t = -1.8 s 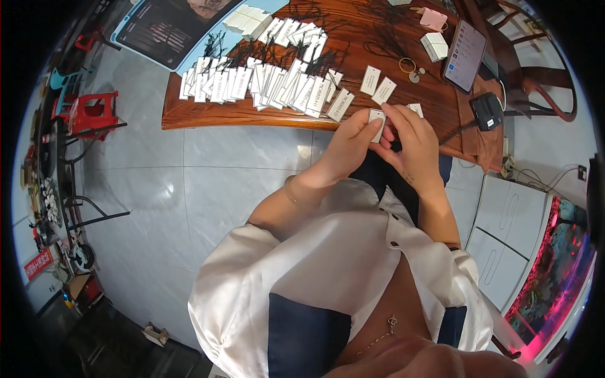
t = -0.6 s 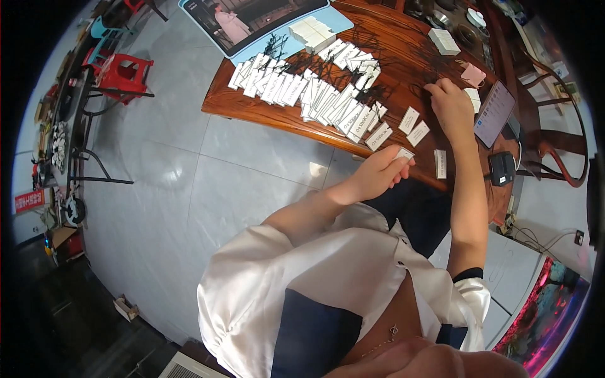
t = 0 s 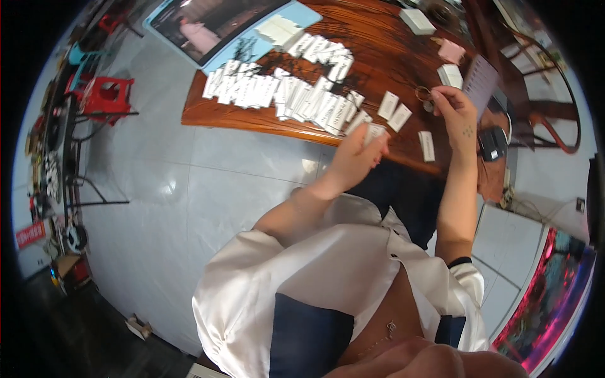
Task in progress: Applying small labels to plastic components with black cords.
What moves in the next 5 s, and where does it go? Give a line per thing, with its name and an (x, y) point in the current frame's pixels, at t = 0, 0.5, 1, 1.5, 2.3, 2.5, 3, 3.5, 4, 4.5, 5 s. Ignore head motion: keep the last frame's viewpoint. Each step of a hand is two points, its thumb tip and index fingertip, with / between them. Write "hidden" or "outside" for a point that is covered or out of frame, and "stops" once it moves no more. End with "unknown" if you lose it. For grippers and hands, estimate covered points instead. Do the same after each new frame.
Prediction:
white paper tag set: (374, 133) (366, 125) (368, 128) (375, 135) (380, 128) (381, 127) (382, 127) (386, 138) (389, 141) (383, 138) (382, 141)
black cord: (428, 92) (421, 141) (406, 140) (389, 140) (385, 129) (382, 129) (383, 128) (390, 143) (394, 136) (392, 139) (393, 134)
left hand: (384, 139)/(387, 139) (387, 132)/(378, 120) (385, 137)/(375, 128) (390, 148)/(383, 140) (380, 134)/(383, 134) (380, 138)/(384, 128) (378, 138)/(379, 129) (382, 140)/(387, 144) (385, 144)/(389, 149) (384, 140)/(384, 132) (388, 144)/(391, 138)
right hand: (434, 93)/(433, 90) (426, 137)/(423, 132) (419, 145)/(427, 120) (393, 155)/(397, 138) (385, 135)/(393, 134) (384, 134)/(389, 132) (388, 136)/(392, 132) (403, 127)/(402, 122) (402, 127)/(398, 119) (396, 144)/(394, 130) (398, 138)/(399, 128)

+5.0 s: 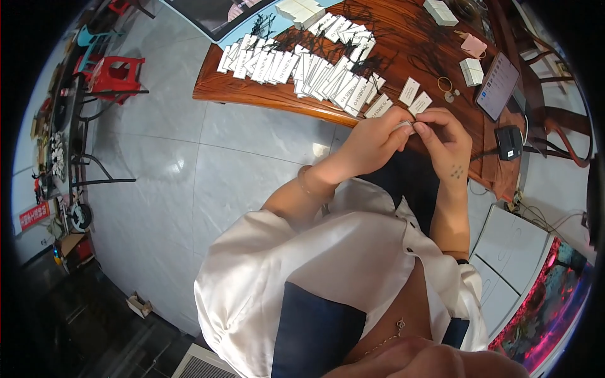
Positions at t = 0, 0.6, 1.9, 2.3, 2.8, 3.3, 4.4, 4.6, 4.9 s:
white paper tag set: (403, 126) (394, 126) (401, 132) (403, 132) (413, 139) (413, 142) (412, 169) (417, 158) hidden
black cord: (414, 120) (409, 127) (432, 122) (418, 126) (423, 139) (417, 143) (423, 162) (425, 150) (425, 142)
left hand: (409, 129)/(411, 123) (403, 128)/(409, 129) (407, 136)/(408, 134) (406, 136)/(406, 136) (413, 142)/(404, 144) (418, 149)/(422, 136) (418, 156)/(422, 155) (419, 149)/(422, 148) (417, 141)/(421, 139)
right hand: (419, 124)/(421, 114) (417, 128)/(416, 113) (459, 108)/(443, 101) (429, 126)/(416, 122) (433, 133)/(430, 130) (426, 147)/(427, 140) (426, 163)/(433, 153) (421, 162)/(432, 150) (424, 150)/(434, 142)

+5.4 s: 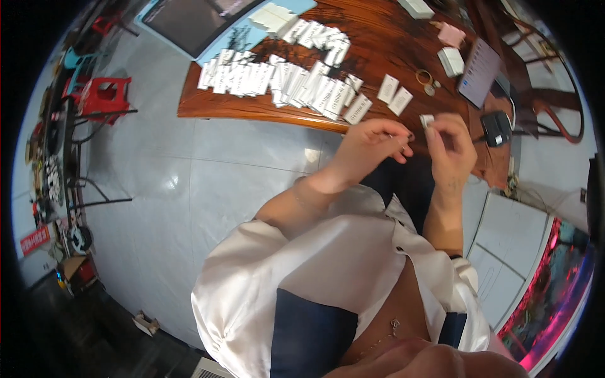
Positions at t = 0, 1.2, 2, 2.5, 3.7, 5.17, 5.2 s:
white paper tag set: hidden (393, 146) (396, 157) (389, 144) (384, 141) (354, 96) (355, 96)
black cord: (416, 135) (411, 141) (410, 133) (406, 123) (401, 136) hidden hidden
left hand: (402, 139)/(408, 135) (405, 146)/(409, 139) (403, 144)/(406, 143) (392, 140)/(399, 126) (402, 140)/(408, 142) (365, 106)/(366, 94) (366, 107)/(368, 95)
right hand: (425, 128)/(430, 124) (437, 121)/(432, 115) (417, 130)/(412, 120) (420, 113)/(410, 113) (411, 136)/(406, 127) (400, 111)/(411, 89) (400, 111)/(411, 89)

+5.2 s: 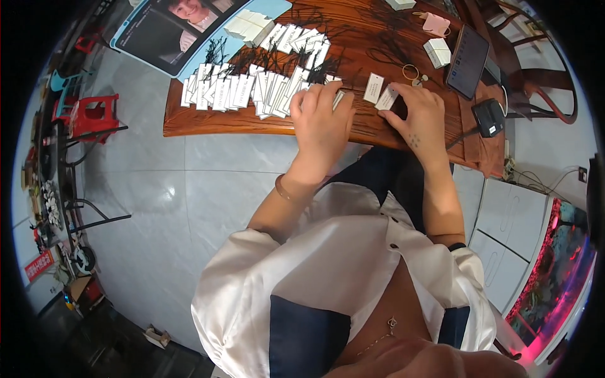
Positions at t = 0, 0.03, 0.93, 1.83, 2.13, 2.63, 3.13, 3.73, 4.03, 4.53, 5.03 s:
white printed paper tag: (387, 97) (387, 97) (387, 140) (372, 134) (374, 133) (371, 128) (380, 139) (384, 142) (378, 135) stops
narrow white paper tag: hidden hidden (421, 128) (421, 128) (423, 129) (429, 127) (398, 144) (386, 148) (377, 136) stops
left hand: (351, 108)/(351, 96) (353, 110)/(353, 98) (380, 129)/(395, 136) (378, 130)/(382, 125) (383, 133)/(385, 125) (385, 132)/(384, 121) (390, 146)/(388, 133) (395, 151)/(392, 133) (385, 139)/(389, 131) (385, 136)/(393, 130) (383, 134)/(390, 139)
right hand: (388, 110)/(397, 86) (388, 111)/(398, 87) (396, 159)/(394, 151) (424, 147)/(427, 111) (427, 147)/(428, 110) (424, 142)/(434, 107) (409, 143)/(407, 131) (398, 147)/(401, 138) (380, 159)/(389, 120) (382, 155)/(382, 121) (382, 153)/(384, 120)

